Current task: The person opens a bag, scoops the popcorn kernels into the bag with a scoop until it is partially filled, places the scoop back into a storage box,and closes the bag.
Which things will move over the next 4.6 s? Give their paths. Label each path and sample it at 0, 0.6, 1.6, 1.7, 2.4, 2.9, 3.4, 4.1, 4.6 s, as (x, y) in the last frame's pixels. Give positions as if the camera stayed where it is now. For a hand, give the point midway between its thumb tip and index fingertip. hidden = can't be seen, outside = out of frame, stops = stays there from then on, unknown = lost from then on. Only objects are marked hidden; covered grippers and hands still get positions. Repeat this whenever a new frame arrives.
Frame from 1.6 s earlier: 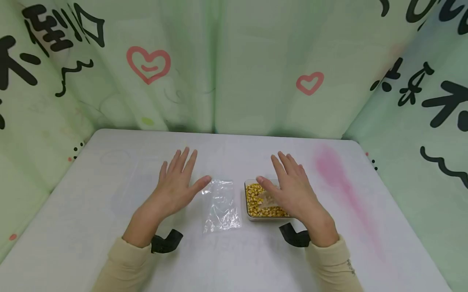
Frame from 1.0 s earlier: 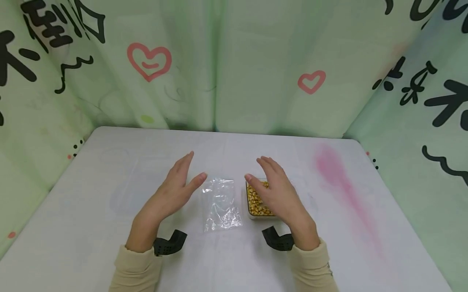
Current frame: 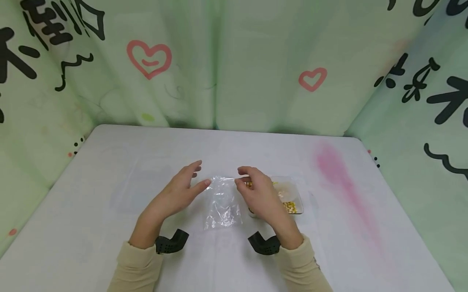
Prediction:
clear plastic zip bag: (223, 202) (223, 202) (214, 202) (214, 202) (210, 196) (211, 195) (211, 194) (217, 186) (227, 194)
left hand: (212, 171) (211, 177) (208, 183) (207, 183) (205, 181) (206, 181) (207, 180) (206, 167) (215, 172)
right hand: (243, 175) (233, 183) (231, 191) (230, 192) (227, 180) (230, 175) (226, 176) (238, 171) (241, 177)

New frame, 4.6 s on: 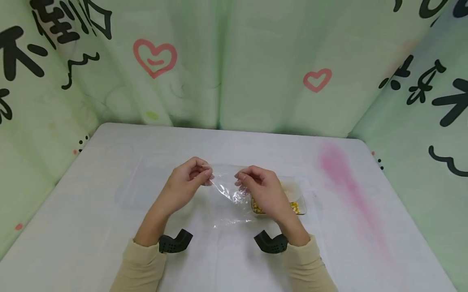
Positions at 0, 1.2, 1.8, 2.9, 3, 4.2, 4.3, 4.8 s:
clear plastic zip bag: (230, 193) (232, 186) (235, 180) (229, 186) (229, 186) (233, 185) (234, 185) (233, 180)
left hand: (219, 172) (232, 172) (240, 185) (236, 186) (237, 187) (240, 185) stops

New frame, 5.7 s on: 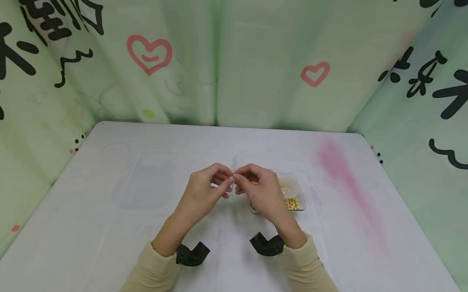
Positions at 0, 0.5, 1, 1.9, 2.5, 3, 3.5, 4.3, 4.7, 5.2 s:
clear plastic zip bag: (233, 180) (233, 180) (232, 183) (233, 183) (235, 182) (240, 185) (237, 185) (238, 187) stops
left hand: (240, 179) (239, 182) (237, 175) (234, 179) (232, 178) (246, 182) (236, 180) (245, 184) (250, 185) (250, 184)
right hand: (239, 176) (240, 181) (243, 179) (246, 175) (251, 174) (250, 174) (255, 172) (255, 175) (252, 176) (250, 176)

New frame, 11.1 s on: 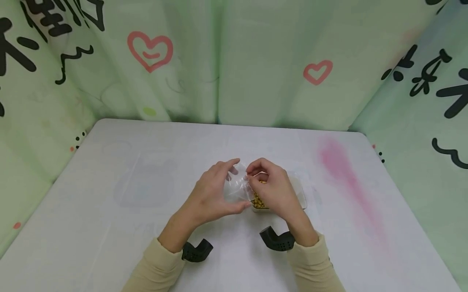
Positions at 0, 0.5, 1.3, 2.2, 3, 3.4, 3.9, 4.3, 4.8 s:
right hand: (254, 175) (254, 176) (260, 171) (288, 168) (296, 167) (299, 169) (315, 167) (322, 168) (318, 173)

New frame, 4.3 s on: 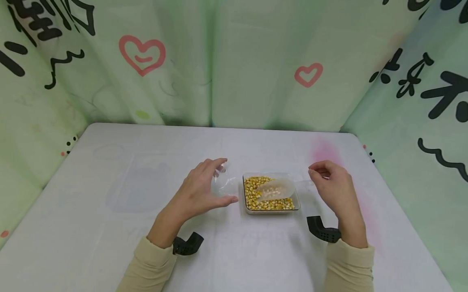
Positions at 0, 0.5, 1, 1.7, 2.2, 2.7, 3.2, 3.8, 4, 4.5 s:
translucent plastic scoop: (279, 190) (280, 189) (276, 186) (278, 187) (277, 189) (280, 186) (282, 185) (293, 180) (297, 179) (298, 185)
right hand: (314, 168) (311, 174) (300, 174) (305, 175) (301, 178) (305, 176) (307, 174) (321, 171) stops

